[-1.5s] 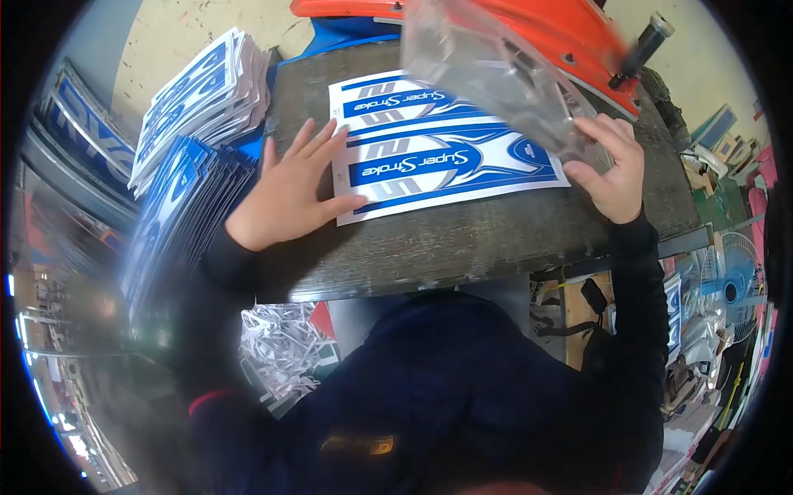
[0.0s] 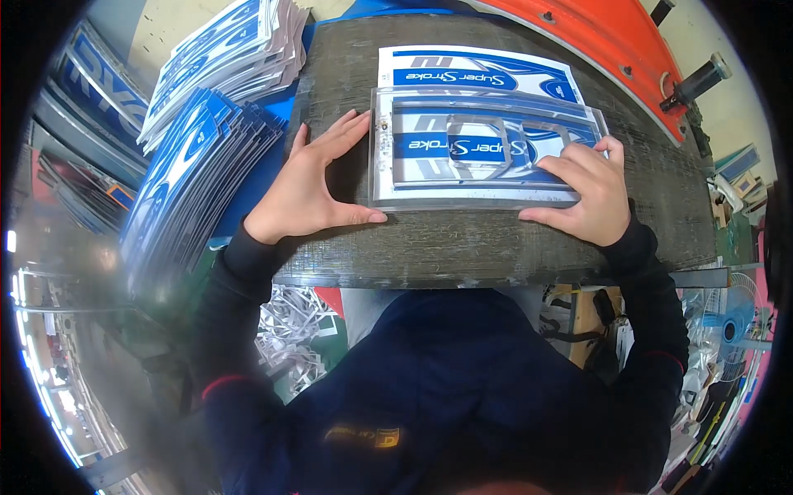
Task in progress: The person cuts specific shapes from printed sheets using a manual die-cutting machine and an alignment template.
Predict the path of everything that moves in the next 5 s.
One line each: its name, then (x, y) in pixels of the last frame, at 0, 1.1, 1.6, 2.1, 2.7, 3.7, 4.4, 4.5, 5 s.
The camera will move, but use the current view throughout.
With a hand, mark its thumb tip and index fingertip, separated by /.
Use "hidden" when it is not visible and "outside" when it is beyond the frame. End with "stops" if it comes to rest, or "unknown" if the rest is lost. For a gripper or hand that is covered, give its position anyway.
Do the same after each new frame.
clear acrylic cutting die: (489, 148) (505, 160) (505, 161) (506, 162) (505, 162) (496, 159) (494, 156) (494, 156) (499, 149)
orange press swing head with handles: (595, 43) (595, 43) (595, 43) (595, 43) (595, 43) (595, 43) (595, 43) (595, 43) (556, 4)
left hand: (379, 226)/(369, 121) (382, 226)/(369, 120) (379, 225)/(367, 119) (380, 223)/(366, 119) (381, 225)/(369, 121) (373, 224)/(371, 120) (371, 227)/(370, 122) (373, 228)/(369, 123) (373, 197)/(367, 121)
right hand: (528, 218)/(549, 165) (588, 215)/(618, 137) (584, 216)/(612, 140) (583, 218)/(612, 140) (583, 218)/(610, 142) (589, 221)/(603, 140) (592, 218)/(607, 139) (593, 217)/(609, 138) (706, 56)/(698, 55)

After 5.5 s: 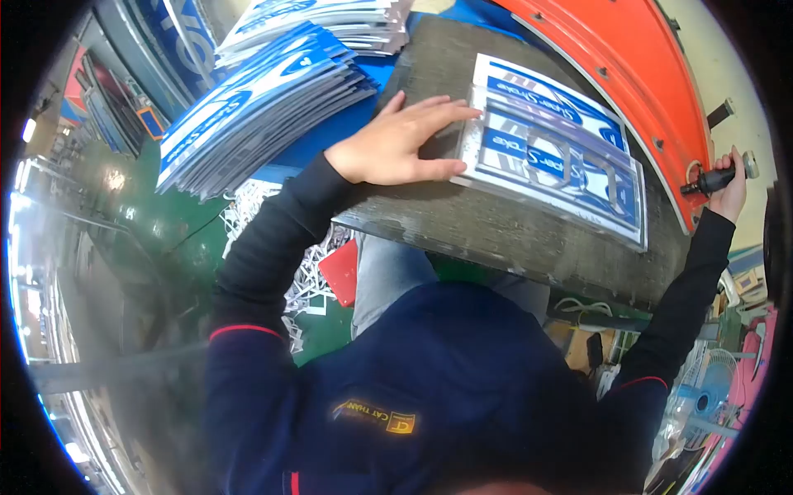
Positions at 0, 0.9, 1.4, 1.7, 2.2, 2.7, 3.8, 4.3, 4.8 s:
clear acrylic cutting die: (555, 170) (555, 170) (555, 170) (555, 170) (555, 170) (555, 170) (555, 170) (555, 170) (556, 153)
orange press swing head with handles: (626, 74) (638, 146) (601, 135) (598, 136) (591, 138) (623, 149) (649, 70) (677, 80) (677, 80)
left hand: (458, 172)/(474, 114) (597, 80)/(622, 0) outside outside (455, 10)/outside (481, 144)/(459, 65) (466, 204)/(470, 111) (470, 195)/(471, 101) (500, 173)/(488, 74)

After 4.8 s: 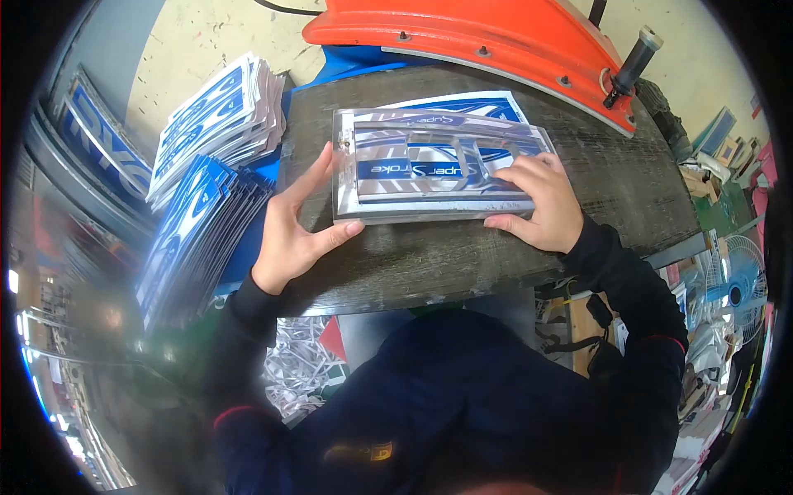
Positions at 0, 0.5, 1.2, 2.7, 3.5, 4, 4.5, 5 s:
clear acrylic cutting die: (446, 166) (544, 78) (617, 110) (595, 81) (467, 121) (439, 160) stops
white-bordered printed sheet: (449, 148) (449, 148) (449, 148) (449, 148) (465, 204) (461, 213) stops
blue Super Stroke cutout: hidden (456, 185) (465, 187) (180, 215) (189, 216) stops
left hand: (364, 232)/(328, 146) (369, 224)/(357, 165) (393, 182)/(405, 172) (192, 206)/(171, 179) (360, 222)/(354, 165) (360, 237)/(339, 150) (358, 237)/(339, 158) (356, 236)/(340, 159)
right hand: (490, 226)/(500, 177) (565, 164)/(557, 139) (622, 179)/(586, 147) (611, 186)/(585, 148) (525, 190)/(535, 145) (481, 207)/(491, 159) (484, 213)/(487, 162) (500, 210)/(494, 133)

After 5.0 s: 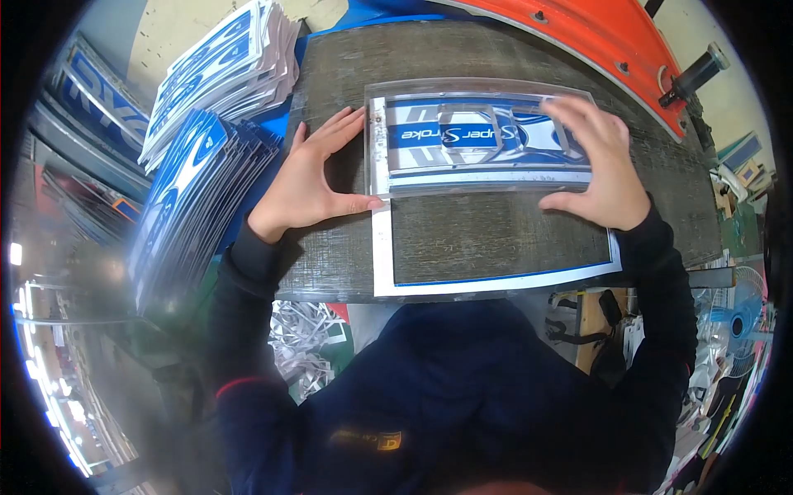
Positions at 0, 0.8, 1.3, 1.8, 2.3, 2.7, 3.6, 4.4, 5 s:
clear acrylic cutting die: (480, 139) (511, 146) (510, 146) (508, 146) (505, 145) (489, 136) stops
orange press swing head with handles: (589, 35) (589, 35) (589, 35) (589, 35) (589, 35) (589, 35) (589, 35) (550, 2) (588, 66)
left hand: (377, 212)/(362, 118) (378, 212)/(366, 115) (377, 213)/(363, 116) (378, 209)/(364, 116) (375, 214)/(362, 117) (372, 216)/(364, 118) (367, 176)/(355, 105) (372, 186)/(370, 114) (456, 224)/(445, 8)
right hand: (546, 201)/(554, 113) (584, 192)/(603, 119) (584, 195)/(602, 118) (583, 195)/(600, 121) (584, 196)/(597, 125) (589, 195)/(595, 123) (669, 94)/(700, 78) (701, 53)/(698, 59) (700, 194)/(638, 45)

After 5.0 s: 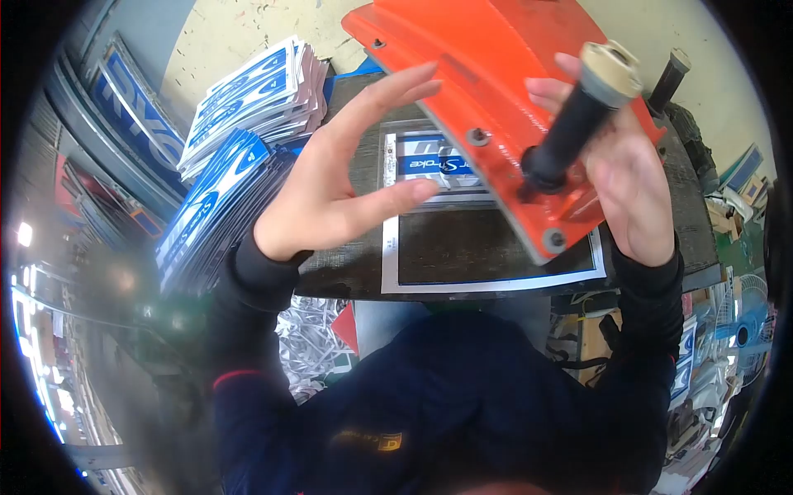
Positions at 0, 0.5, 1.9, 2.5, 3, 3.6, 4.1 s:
clear acrylic cutting die: (434, 165) (434, 165) (434, 165) (434, 165) (434, 165) (434, 165) (449, 148)
orange press swing head with handles: (520, 93) (492, 139) (484, 125) (515, 100) (534, 62) (528, 57) (528, 57)
left hand: (435, 200)/(428, 68) (338, 105)/(305, 43) (318, 219)/(292, 98) (398, 221)/(367, 127) (399, 223)/(372, 128) stops
right hand: (603, 155)/(562, 70) (650, 89)/(675, 65) (646, 90)/(675, 59) (659, 89)/(671, 66) (668, 77)/(663, 81) (643, 80)/(656, 78) (511, 205)/(524, 166)

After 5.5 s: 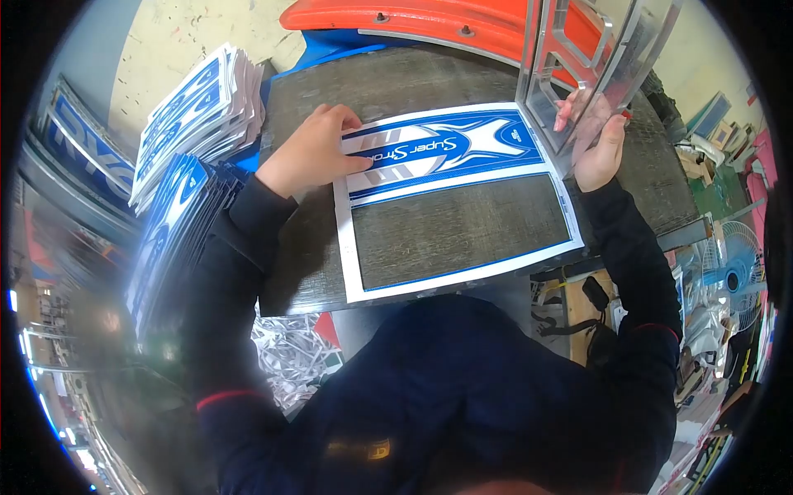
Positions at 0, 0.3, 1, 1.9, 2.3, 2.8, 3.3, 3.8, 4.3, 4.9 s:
clear acrylic cutting die: (589, 68) (592, 65) (592, 72) (577, 46) (622, 69) (613, 91) (611, 90) (618, 86) (624, 90) (642, 89)
white-bordered printed sheet: (452, 188) (452, 188) (452, 188) (452, 188) (451, 183) (95, 211) hidden hidden hidden hidden
blue Super Stroke cutout: (440, 151) (440, 151) (447, 153) (150, 240) stops
white-bordered printed sheet: hidden hidden hidden (163, 130) (163, 130) (163, 130) (163, 130) (176, 111) (163, 94) (440, 147)
left hand: (367, 161)/(357, 130) (367, 160)/(359, 128) (397, 179)/(390, 175) (103, 276)/(78, 269) (349, 232)/(339, 179) unknown
right hand: (624, 119)/(569, 95) (627, 120)/(568, 96) (630, 119)/(570, 97) (633, 122)/(577, 90) (676, 175)/(622, 123) (657, 170)/(612, 134) stops

